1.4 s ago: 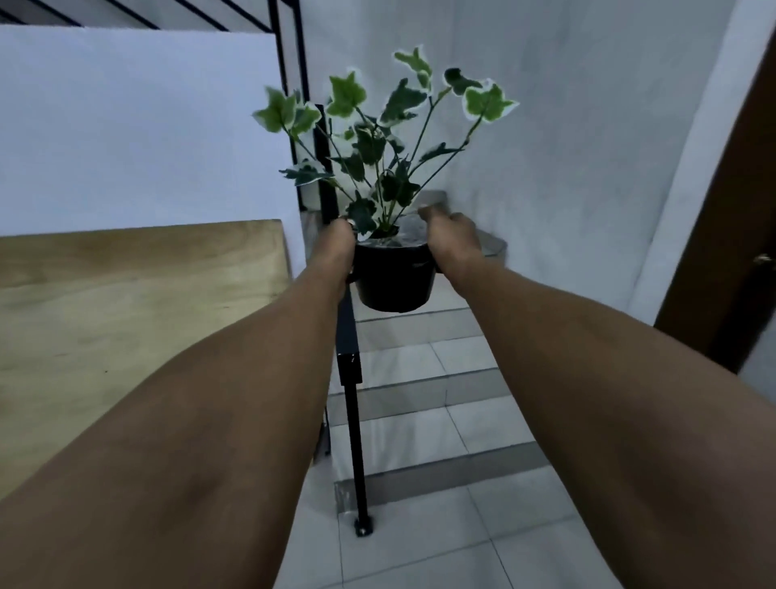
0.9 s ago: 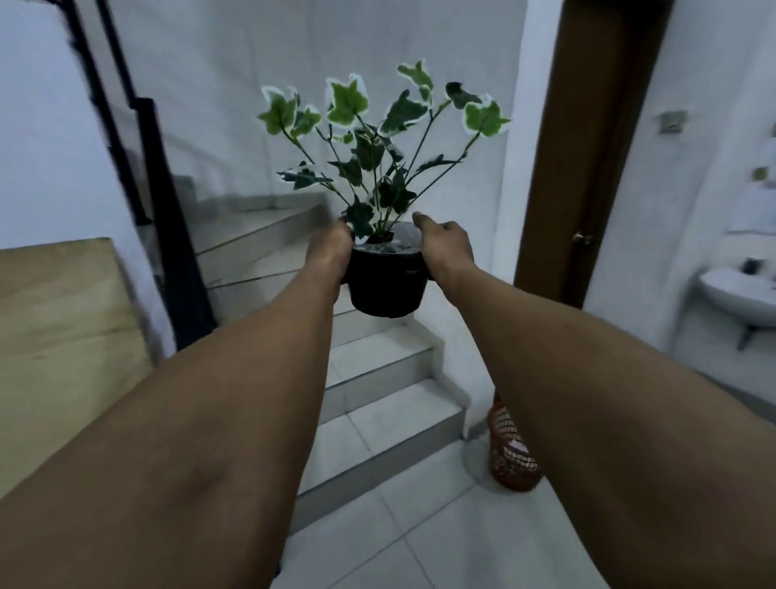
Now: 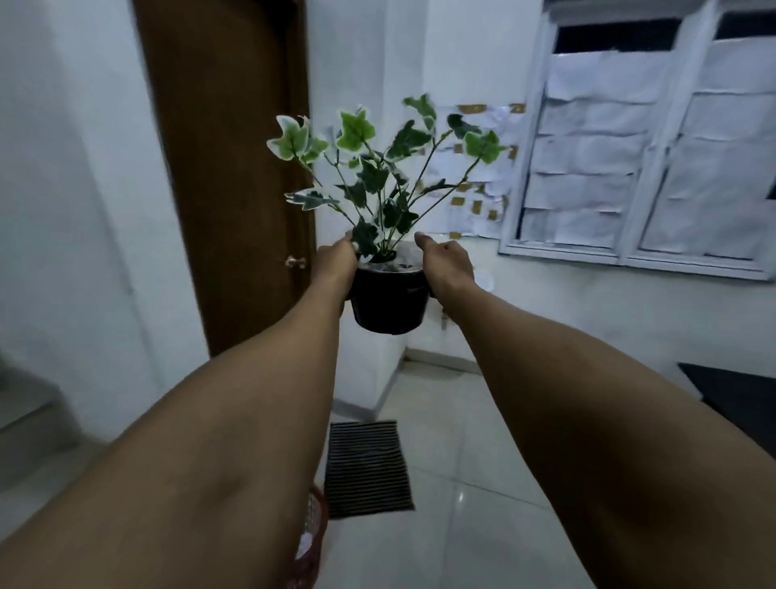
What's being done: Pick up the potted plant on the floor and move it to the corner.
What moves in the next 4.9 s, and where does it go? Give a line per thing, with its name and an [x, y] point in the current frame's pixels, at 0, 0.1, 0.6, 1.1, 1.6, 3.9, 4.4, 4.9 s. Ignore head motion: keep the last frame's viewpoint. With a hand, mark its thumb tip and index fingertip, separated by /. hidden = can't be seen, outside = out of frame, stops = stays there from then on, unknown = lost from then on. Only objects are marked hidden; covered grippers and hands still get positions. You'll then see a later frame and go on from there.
ivy plant in black pot: [388, 259] [416, 246] [520, 225] [568, 218] [590, 212] [693, 412] [691, 422] [688, 431]
left hand: [351, 241]/[354, 251] [384, 223]/[385, 238] [492, 213]/[497, 221] [551, 206]/[551, 216] [576, 200]/[578, 209] unknown
right hand: [418, 232]/[426, 251] [443, 217]/[449, 239] [542, 202]/[543, 221] [588, 201]/[590, 213] [605, 200]/[608, 213] [701, 421]/[704, 425] unknown

